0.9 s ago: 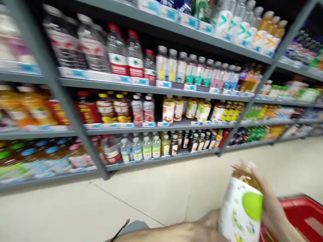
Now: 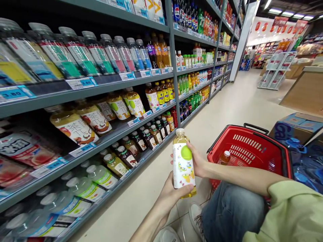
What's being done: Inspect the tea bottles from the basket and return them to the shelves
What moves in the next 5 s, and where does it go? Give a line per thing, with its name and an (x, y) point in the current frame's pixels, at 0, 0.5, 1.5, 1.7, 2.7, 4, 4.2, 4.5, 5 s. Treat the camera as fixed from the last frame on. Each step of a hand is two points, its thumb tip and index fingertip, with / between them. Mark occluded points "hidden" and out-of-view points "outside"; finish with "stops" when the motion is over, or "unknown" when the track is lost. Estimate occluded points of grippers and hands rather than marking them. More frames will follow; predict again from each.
tea bottle with green fruit on a white label: (184, 165) (173, 170) (171, 164) (172, 166) (178, 169) (190, 182) (190, 182) (183, 182) (166, 173)
left hand: (192, 181)/(185, 170) (166, 171)/(179, 175) (172, 173)/(166, 166) (163, 170)/(168, 169) (165, 173)/(175, 175) unknown
right hand: (186, 141)/(174, 152) (184, 141)/(174, 150) (187, 137)/(176, 145) (190, 136)/(180, 142) (190, 136)/(186, 138) (187, 149)/(184, 147) (186, 150)/(182, 148) (186, 143)/(185, 146) (187, 141)/(185, 143)

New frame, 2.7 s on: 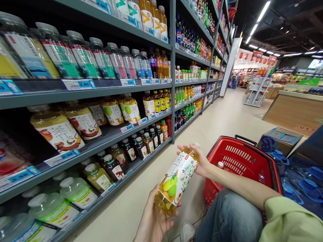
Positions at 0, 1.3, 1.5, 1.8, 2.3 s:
tea bottle with green fruit on a white label: (178, 179) (190, 193) (191, 193) (184, 193) (166, 183)
right hand: (189, 145)/(185, 147) (186, 157)/(183, 156) (185, 158)/(181, 157) (185, 152)/(184, 155) (186, 149)/(183, 151)

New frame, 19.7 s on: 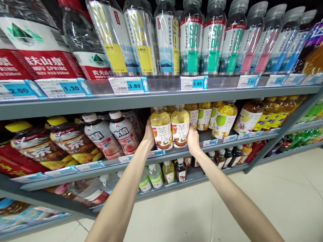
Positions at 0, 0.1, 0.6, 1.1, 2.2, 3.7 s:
tea bottle with red and brown art on a white label: (161, 129) (161, 128) (160, 124) (170, 120) stops
tea bottle with red and brown art on a white label: (180, 127) (180, 127) (180, 124) (184, 122) stops
left hand: (152, 114)/(162, 118) (152, 114)/(161, 118) (153, 120)/(162, 122) (162, 156)/(161, 146) unknown

